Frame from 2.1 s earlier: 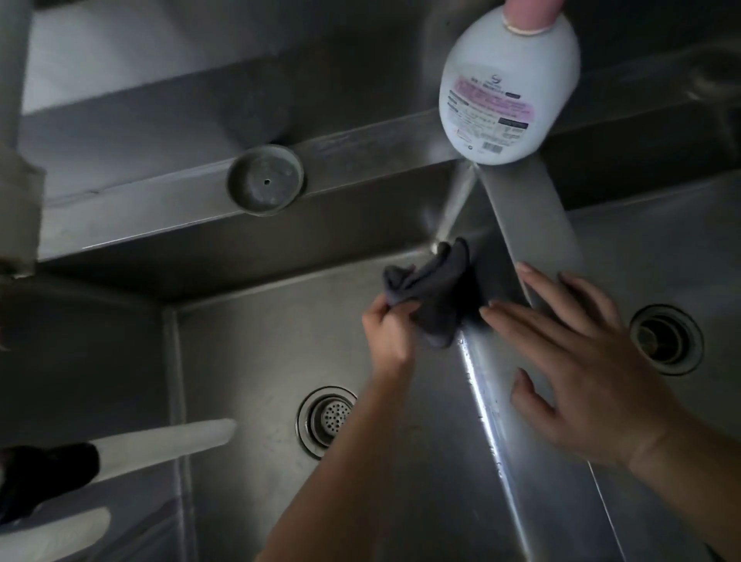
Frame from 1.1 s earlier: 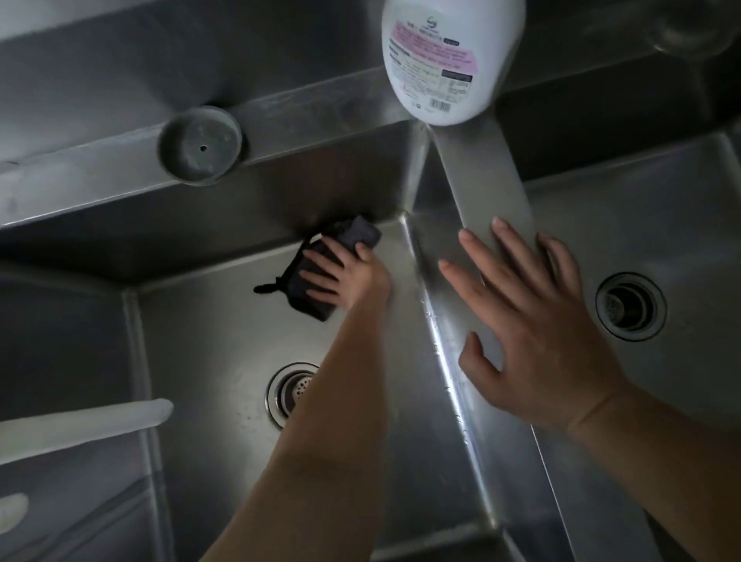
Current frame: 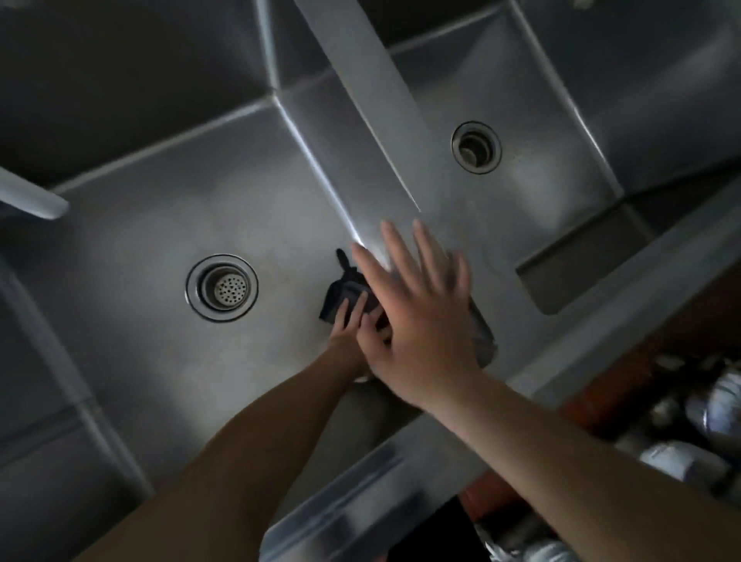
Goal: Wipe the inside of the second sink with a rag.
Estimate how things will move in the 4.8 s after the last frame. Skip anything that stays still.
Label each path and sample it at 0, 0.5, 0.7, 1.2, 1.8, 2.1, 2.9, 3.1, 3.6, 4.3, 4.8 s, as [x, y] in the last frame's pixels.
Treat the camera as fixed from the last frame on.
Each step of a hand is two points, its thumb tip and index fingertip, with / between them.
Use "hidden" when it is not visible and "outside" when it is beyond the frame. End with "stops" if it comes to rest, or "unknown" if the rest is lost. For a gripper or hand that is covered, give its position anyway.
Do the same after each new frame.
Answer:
dark gray and yellow rag: [284, 255] [299, 351] [277, 367] [300, 221] [269, 311] [300, 216] [105, 336] [145, 377] [164, 420] [236, 421] [215, 446]
right hand: [364, 310]/[360, 236] [329, 383]/[347, 349] [333, 382]/[349, 345] [339, 382]/[347, 320] [334, 388]/[344, 331] [340, 381]/[345, 332] [338, 386]/[349, 335] [336, 389]/[348, 336] [338, 388]/[346, 339] [335, 385]/[346, 340] [265, 446]/[267, 398]

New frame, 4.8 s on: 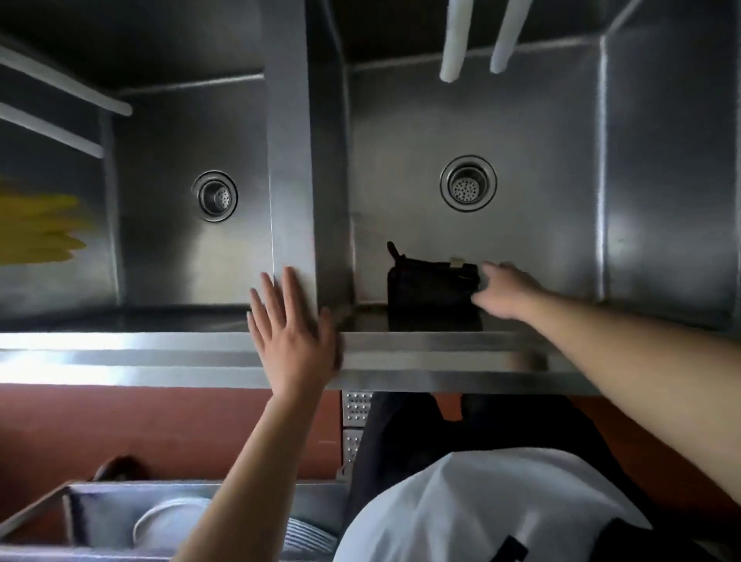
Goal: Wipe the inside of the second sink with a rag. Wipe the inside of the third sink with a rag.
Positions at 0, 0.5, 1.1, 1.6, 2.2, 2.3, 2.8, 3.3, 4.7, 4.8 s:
dark gray and yellow rag: [433, 283] [429, 286] [338, 218] [327, 294] [365, 343] [376, 344] [658, 360] outside outside outside
left hand: [324, 311]/[284, 271] [318, 318]/[302, 279] [313, 318]/[301, 280] [308, 320]/[298, 287] [283, 350]/[274, 312] [318, 367]/[303, 336] [528, 408]/[509, 361] [690, 424]/[677, 364] outside outside
right hand: [473, 299]/[478, 274] [424, 294]/[414, 287] [331, 227]/[326, 199] [351, 324]/[334, 324] [347, 391]/[319, 340] [369, 390]/[333, 345] [628, 403]/[617, 349] outside outside outside

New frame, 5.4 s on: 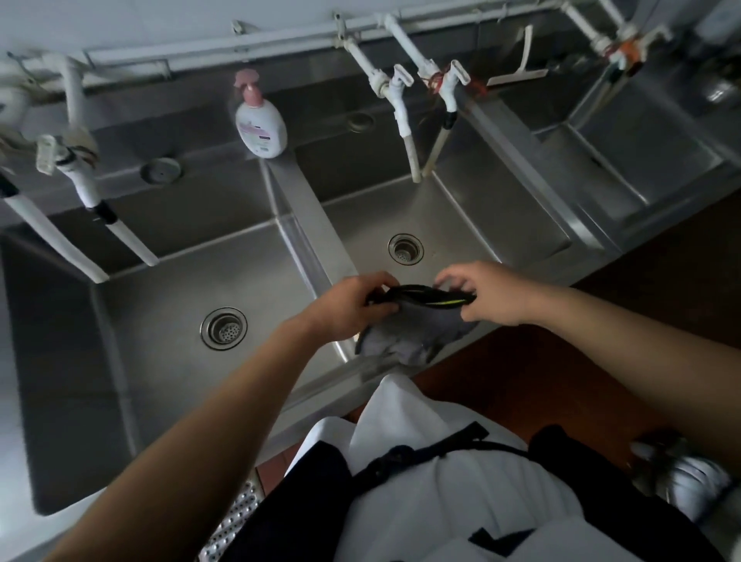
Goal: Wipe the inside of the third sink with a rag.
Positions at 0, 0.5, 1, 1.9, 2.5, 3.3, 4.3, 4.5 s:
dark gray and yellow rag: [416, 323] [399, 309] [403, 354] [391, 353] [428, 288] [397, 219] [378, 295] [383, 306]
left hand: [394, 304]/[400, 288] [365, 342]/[370, 321] [368, 365]/[363, 356] [383, 389]/[382, 344] [414, 285]/[420, 277] [362, 268]/[327, 252] [361, 274]/[336, 252] [359, 274]/[335, 253]
right hand: [465, 314]/[429, 283] [454, 311]/[428, 311] [425, 328]/[409, 327] [414, 361]/[396, 342] [449, 262]/[451, 256] [398, 220]/[395, 219] [392, 330]/[372, 326] [404, 325]/[390, 336]

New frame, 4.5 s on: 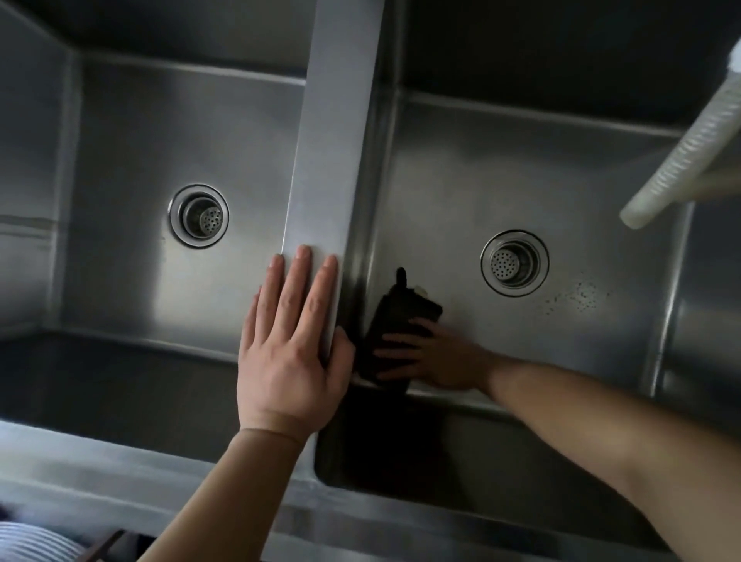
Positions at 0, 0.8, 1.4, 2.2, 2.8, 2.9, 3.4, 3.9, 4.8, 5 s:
dark gray and yellow rag: [399, 336] [392, 341] [432, 352] [397, 325] [442, 184] [426, 224] [431, 303] [433, 297] [619, 248] [626, 211]
left hand: [338, 331]/[322, 261] [337, 328]/[320, 257] [340, 331]/[322, 259] [340, 332]/[321, 261] [340, 332]/[324, 260] [342, 331]/[325, 260] [360, 335]/[334, 266] [479, 323]/[447, 280] [626, 278]/[646, 252] [645, 233]/[655, 201]
right hand: [413, 375]/[385, 372] [387, 397]/[367, 385] [437, 387]/[420, 370] [395, 354]/[371, 331] [407, 200]/[413, 166] [392, 249]/[393, 214] [507, 346]/[504, 304] outside outside outside

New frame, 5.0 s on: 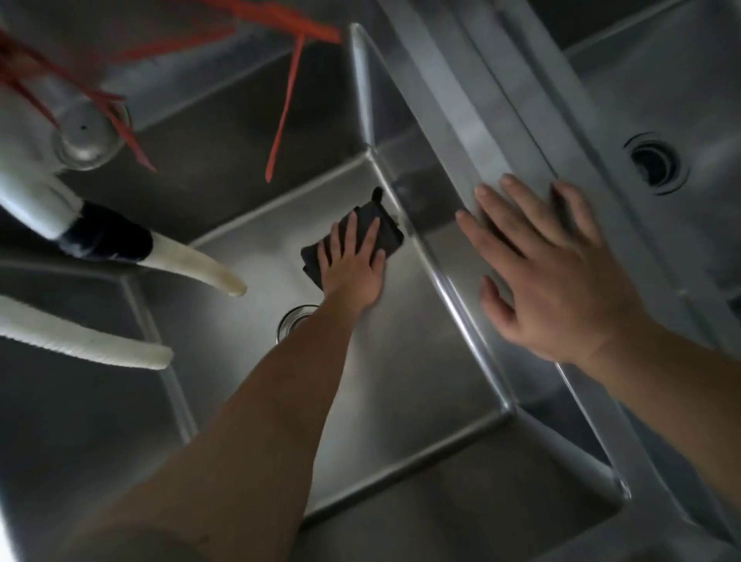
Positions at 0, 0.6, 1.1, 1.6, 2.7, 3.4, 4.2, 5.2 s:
dark gray and yellow rag: [351, 245] [433, 334] [306, 226] [375, 330] [368, 234] [416, 422] [239, 456] [396, 401]
left hand: [379, 249]/[371, 220] [438, 359]/[457, 339] [329, 232]/[311, 205] [394, 357]/[393, 322] [401, 243]/[386, 213] [420, 461]/[440, 433] [295, 460]/[242, 444] [398, 452]/[391, 419]
right hand: [488, 270]/[478, 205] [491, 270]/[475, 210] [495, 270]/[477, 212] [499, 270]/[478, 210] [501, 269]/[478, 208] [450, 374]/[400, 317] [367, 452]/[370, 444] [428, 412]/[437, 386]

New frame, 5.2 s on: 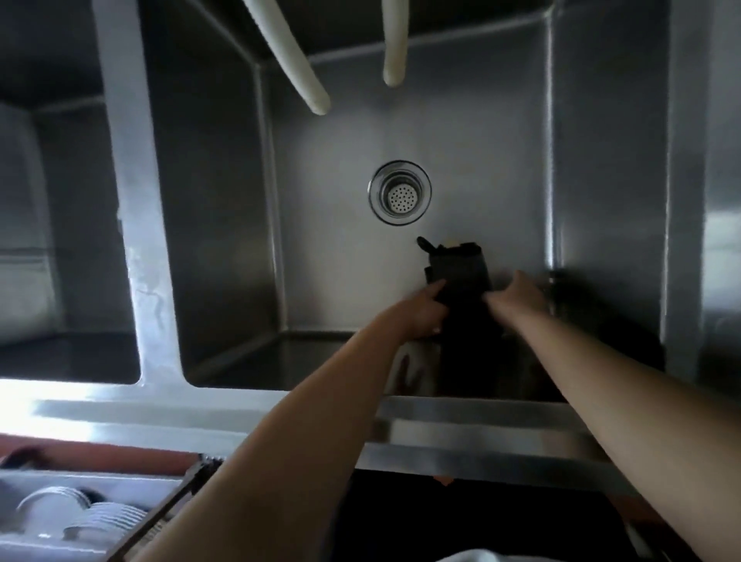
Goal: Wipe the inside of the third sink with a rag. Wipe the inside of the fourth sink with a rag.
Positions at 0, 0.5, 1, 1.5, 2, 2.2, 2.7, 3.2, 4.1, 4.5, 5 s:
dark gray and yellow rag: [459, 276] [425, 284] [179, 397] [348, 445] [622, 470] [718, 464] outside outside outside outside outside
left hand: [445, 311]/[446, 289] [205, 441]/[164, 407] [119, 506]/[59, 471] [266, 469]/[234, 413] [446, 475]/[434, 410] [516, 471]/[494, 395] [557, 491]/[531, 418] [670, 323]/[628, 270] outside outside outside
right hand: [482, 297]/[497, 284] [417, 298]/[431, 281] [180, 447]/[139, 400] [329, 492]/[316, 427] [572, 516]/[571, 436] [678, 526]/[658, 447] [689, 319]/[675, 235] [667, 64]/outside outside outside outside

